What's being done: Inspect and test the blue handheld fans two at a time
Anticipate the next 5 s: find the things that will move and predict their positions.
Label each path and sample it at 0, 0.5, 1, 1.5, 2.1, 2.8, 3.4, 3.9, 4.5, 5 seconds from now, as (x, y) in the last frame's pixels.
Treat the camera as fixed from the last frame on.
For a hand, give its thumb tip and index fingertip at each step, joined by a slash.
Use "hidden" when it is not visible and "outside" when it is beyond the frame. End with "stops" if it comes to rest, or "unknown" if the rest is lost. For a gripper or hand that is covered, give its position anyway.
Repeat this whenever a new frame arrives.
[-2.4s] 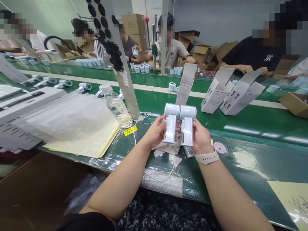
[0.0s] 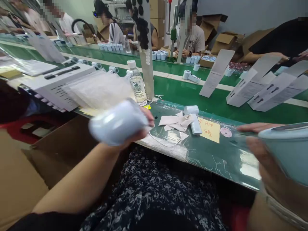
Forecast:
light blue handheld fan: hidden (119, 144) (173, 146) (276, 147) (257, 142) (254, 143) (249, 144) (244, 144) (144, 145) (158, 152)
light blue handheld fan: hidden (259, 149) (208, 174) (286, 143) stops
clear plastic water bottle: (137, 84) (137, 84) (137, 84) (135, 84) (143, 107) (155, 105) (136, 85) (133, 84) stops
beige wiping cloth: (176, 122) (176, 122) (176, 122) (176, 122) (176, 122) (176, 122) (176, 122) (176, 122) (171, 123) (180, 127)

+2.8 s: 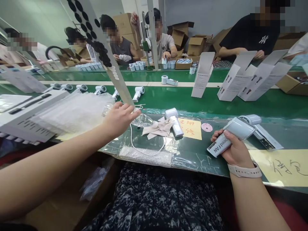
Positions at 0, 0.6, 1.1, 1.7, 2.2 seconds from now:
light blue handheld fan: (231, 135) (227, 137) (222, 138) (122, 164) (135, 169)
clear plastic water bottle: (132, 118) (113, 102) (109, 102) (104, 102) (104, 102)
beige wiping cloth: (159, 128) (159, 128) (159, 128) (153, 132) (158, 136)
left hand: (128, 118)/(139, 113) (124, 109)/(112, 101) (119, 110)/(104, 98) (132, 164)/(135, 160) (136, 170)/(142, 166)
right hand: (222, 131)/(221, 132) (219, 131)/(219, 132) (213, 131)/(212, 134) (149, 131)/(148, 132) (159, 134)/(158, 138)

